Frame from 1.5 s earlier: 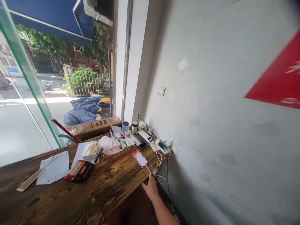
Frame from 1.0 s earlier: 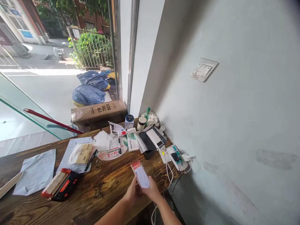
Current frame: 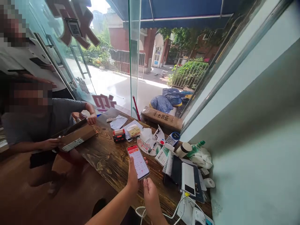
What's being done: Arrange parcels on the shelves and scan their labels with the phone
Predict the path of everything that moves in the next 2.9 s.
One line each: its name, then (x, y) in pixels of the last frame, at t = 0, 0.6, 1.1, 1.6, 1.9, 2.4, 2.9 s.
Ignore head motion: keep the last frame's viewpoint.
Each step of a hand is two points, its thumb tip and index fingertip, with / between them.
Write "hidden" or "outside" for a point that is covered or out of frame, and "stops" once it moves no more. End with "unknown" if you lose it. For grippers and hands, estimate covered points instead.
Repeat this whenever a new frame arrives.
smartphone: (138, 162) outside outside outside outside hidden outside
white charging cable: (141, 211) (121, 195) hidden hidden hidden hidden hidden
left hand: (132, 155)/(138, 153) outside/(32, 182) outside outside outside unknown
right hand: (145, 177)/(141, 184) (91, 165)/(104, 159) outside unknown

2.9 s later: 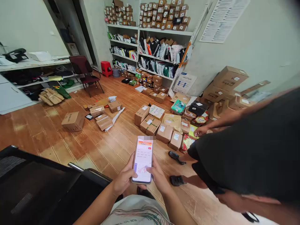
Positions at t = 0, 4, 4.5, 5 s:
smartphone: (143, 160) (142, 66) (140, 74) (139, 81)
green leaf-patterned box: hidden (137, 63) (135, 78) (133, 81)
left hand: (138, 176)/(137, 150) (136, 63)/(135, 66) (138, 76)/(137, 77) (136, 75)/(136, 76)
right hand: (147, 169)/(144, 154) (144, 66)/(143, 68) unknown

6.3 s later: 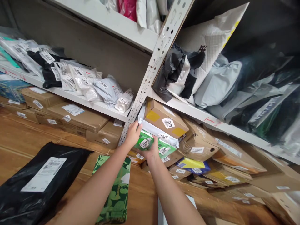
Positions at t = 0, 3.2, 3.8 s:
green leaf-patterned box: (112, 189) (56, 175) (49, 170)
bright green box: (143, 141) (120, 217) (116, 206)
white mailer labeled 5028: (158, 133) (149, 132) (153, 132)
left hand: (141, 124)/(141, 127) (92, 192)/(94, 177) (144, 113)/(149, 116)
right hand: (151, 134)/(144, 134) (129, 208)/(131, 188) (154, 141)/(178, 148)

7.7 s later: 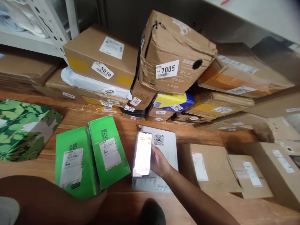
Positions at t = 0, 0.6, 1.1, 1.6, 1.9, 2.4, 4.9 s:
smartphone: (142, 154) (143, 167) (133, 192) (102, 219) outside (48, 218) outside
bright green box: hidden (107, 147) (104, 152) (100, 152) stops
right hand: (150, 145)/(143, 143) (142, 142)/(137, 150) (140, 167)/(131, 165) (128, 201)/(118, 183) (104, 200)/(99, 190) (99, 175)/(92, 177) (43, 177)/(44, 184)

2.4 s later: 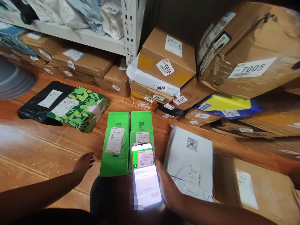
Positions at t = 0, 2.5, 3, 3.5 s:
smartphone: (146, 176) (104, 164) (106, 162) (116, 157)
bright green box: (116, 143) (116, 143) (116, 143) (115, 135)
right hand: (156, 158)/(142, 158) (115, 147)/(107, 152) (111, 158)/(112, 147) (124, 147)/(121, 145)

